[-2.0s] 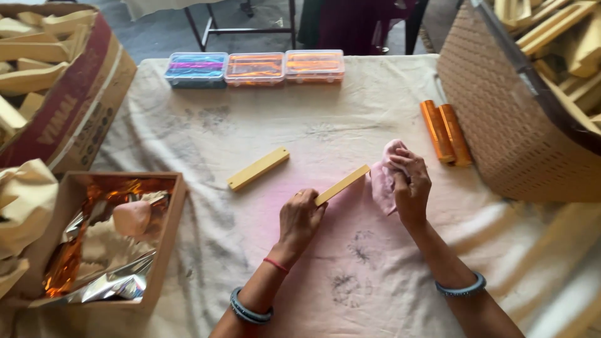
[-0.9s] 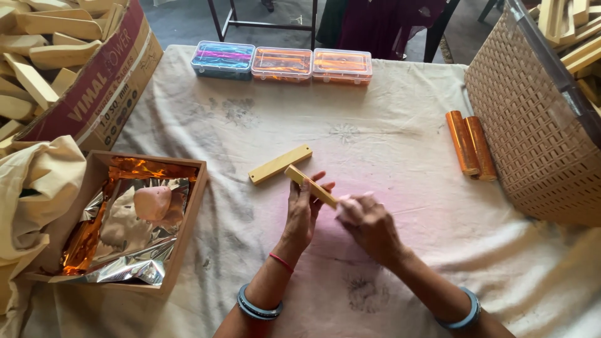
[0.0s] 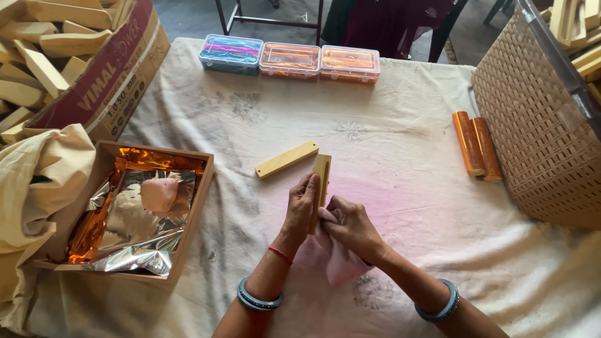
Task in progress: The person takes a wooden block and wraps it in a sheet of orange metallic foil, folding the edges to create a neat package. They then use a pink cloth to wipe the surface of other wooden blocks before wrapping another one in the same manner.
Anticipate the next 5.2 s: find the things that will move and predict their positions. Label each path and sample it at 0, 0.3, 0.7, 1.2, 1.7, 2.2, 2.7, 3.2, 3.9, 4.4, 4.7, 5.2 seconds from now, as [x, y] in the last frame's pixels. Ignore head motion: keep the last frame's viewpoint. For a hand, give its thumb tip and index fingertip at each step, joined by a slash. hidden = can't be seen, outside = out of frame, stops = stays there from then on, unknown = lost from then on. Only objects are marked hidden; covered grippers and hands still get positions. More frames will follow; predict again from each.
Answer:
slotted wooden block: [319, 192] [325, 199] [316, 193] [311, 181] [294, 186] [319, 199] [303, 183] [318, 197] [314, 182] [319, 187] [328, 188] [306, 185]
pink cloth: [340, 252] [347, 209] [344, 248] [323, 212] [304, 233] [340, 160] [315, 217] [331, 186] [330, 209] [340, 211] [349, 204] [333, 208]
left hand: [315, 178]/[329, 180] [326, 183]/[337, 177] [310, 177]/[321, 173] [297, 174]/[317, 171] [286, 174]/[299, 161] [317, 175]/[333, 185] [290, 165]/[311, 174] [306, 172]/[325, 171] [307, 171]/[321, 176] [312, 173]/[325, 164] [327, 175]/[332, 160] [293, 166]/[312, 173]
right hand: [325, 209]/[326, 207] [341, 177]/[346, 176] [325, 221]/[330, 216] [310, 225]/[302, 202] [304, 244]/[292, 222] [345, 139]/[341, 135] [310, 229]/[302, 215] [325, 177]/[326, 158] [326, 194]/[326, 184] [325, 187]/[328, 182] [338, 176]/[340, 175] [326, 204]/[330, 194]

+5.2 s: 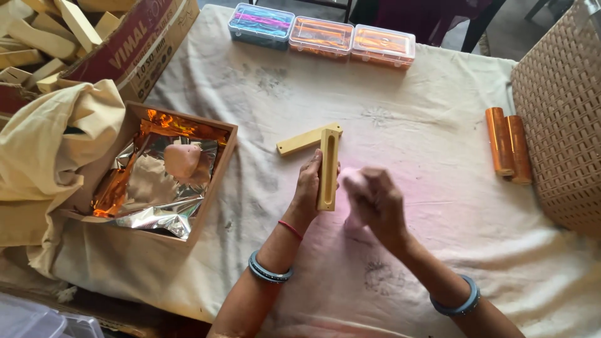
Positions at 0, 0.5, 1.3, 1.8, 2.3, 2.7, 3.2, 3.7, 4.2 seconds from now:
slotted wooden block: [328, 170] [337, 176] [345, 182] [345, 179] [350, 178] [351, 181] [345, 177] [349, 191] [334, 170]
pink cloth: [355, 195] [350, 165] [354, 138] [364, 152] [355, 206] [342, 214] [341, 201] [360, 179] [344, 191]
left hand: [317, 149]/[334, 159] [327, 155]/[344, 167] [329, 156]/[346, 163] [332, 157]/[345, 171] [332, 157]/[345, 166] [329, 157]/[344, 167] [318, 154]/[342, 160] [331, 158]/[346, 167] [315, 151]/[331, 159]
right hand: [349, 191]/[353, 181] [342, 171]/[344, 168] [344, 147]/[345, 140] [356, 167]/[350, 163] [351, 223]/[341, 218] [334, 225]/[327, 223] [340, 216]/[334, 201] [359, 163]/[359, 145] [328, 210]/[331, 180]

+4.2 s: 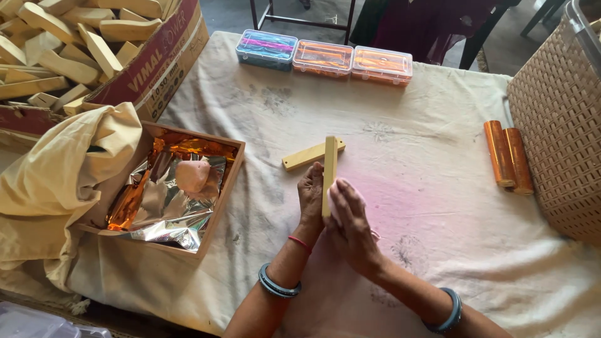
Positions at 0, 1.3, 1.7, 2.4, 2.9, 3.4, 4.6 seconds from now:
slotted wooden block: [330, 178] [368, 210] stops
slotted wooden block: [313, 154] [313, 154] [353, 182] [359, 186] [362, 174] [368, 173] [347, 184]
pink cloth: [344, 202] [498, 224] [450, 183] [404, 186] [393, 172] [393, 194] [400, 195]
left hand: [316, 165]/[332, 172] [349, 185]/[335, 163] [332, 192]/[325, 179] [335, 196]/[335, 163] [340, 186]/[335, 168] [334, 187]/[334, 179] [335, 191]/[333, 181]
right hand: [328, 220]/[330, 191] [478, 205]/[484, 199] [436, 184]/[437, 175] [371, 190]/[360, 181] [394, 180]/[386, 167] [345, 193]/[342, 185] [364, 188]/[357, 172]

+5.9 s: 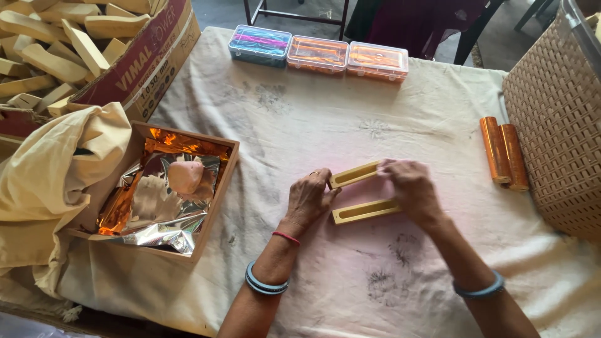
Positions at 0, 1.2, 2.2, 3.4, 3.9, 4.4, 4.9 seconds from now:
slotted wooden block: [367, 211] [374, 245] [360, 180] [359, 177] [407, 159] [412, 158] [430, 154]
slotted wooden block: [361, 173] [370, 185] [361, 187] [360, 185] [403, 167] [409, 165] [425, 161]
pink cloth: [398, 171] [537, 246] stops
left hand: [338, 188]/[327, 179] [336, 192]/[337, 183] [326, 166]/[328, 163] [323, 167]/[326, 168] [324, 170]/[325, 170] [326, 173]/[324, 171] [327, 174]/[325, 171]
right hand: [390, 177]/[384, 172] [380, 249]/[373, 227] [374, 183]/[360, 167] [367, 188]/[356, 168] [412, 177]/[413, 154] [416, 177]/[418, 154] [429, 173]/[440, 148]

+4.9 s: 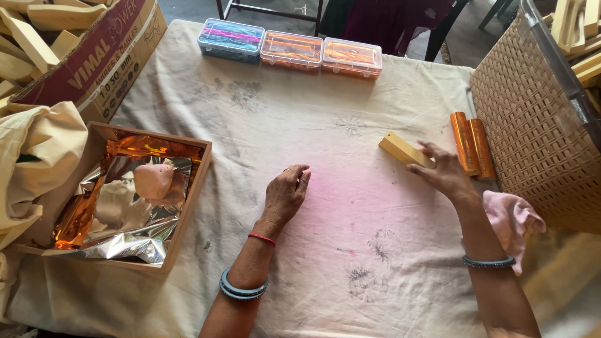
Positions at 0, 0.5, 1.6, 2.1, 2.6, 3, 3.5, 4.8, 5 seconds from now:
silver and orange foil sheet: [130, 211] [130, 211] [130, 211] [130, 211] [145, 199] [146, 198] [153, 204] [94, 183] [238, 177]
left hand: [309, 172]/[307, 168] [310, 174]/[308, 169] [162, 158]/[152, 160] [117, 178]/[106, 165] [120, 181]/[104, 167] [119, 175]/[111, 168] [131, 178]/[124, 163] [145, 175]/[147, 167] [231, 171]/[237, 151]
right hand: [408, 169]/[418, 144] [363, 185]/[366, 170] [320, 193]/[316, 171] [320, 195]/[316, 174] [320, 196]/[316, 173] [321, 195]/[317, 174] [244, 197]/[237, 181] [183, 180]/[172, 140] [263, 193]/[233, 146]

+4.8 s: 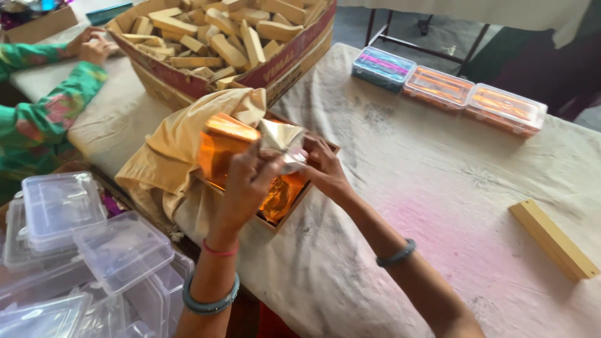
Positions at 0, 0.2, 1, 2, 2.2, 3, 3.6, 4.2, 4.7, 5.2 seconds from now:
silver and orange foil sheet: [268, 150] [353, 179] [439, 270] [461, 232] [457, 228] [456, 243] [453, 241] [460, 260] [457, 248] [451, 244]
left hand: [281, 157]/[283, 152] [344, 176]/[354, 161] [431, 210]/[451, 193] [435, 196]/[434, 192] [432, 193]/[430, 191] [437, 203]/[431, 201] [435, 203]/[430, 195] [498, 231]/[505, 219] [465, 239]/[474, 219] [477, 263]/[478, 221]
right hand: [299, 171]/[301, 137] [362, 206]/[349, 156] [498, 253]/[497, 231] [434, 283]/[433, 265] [443, 272]/[442, 266] [459, 291]/[469, 287] [450, 268]/[457, 251] [446, 275]/[454, 238] [447, 276]/[457, 238] [466, 328]/[468, 290]

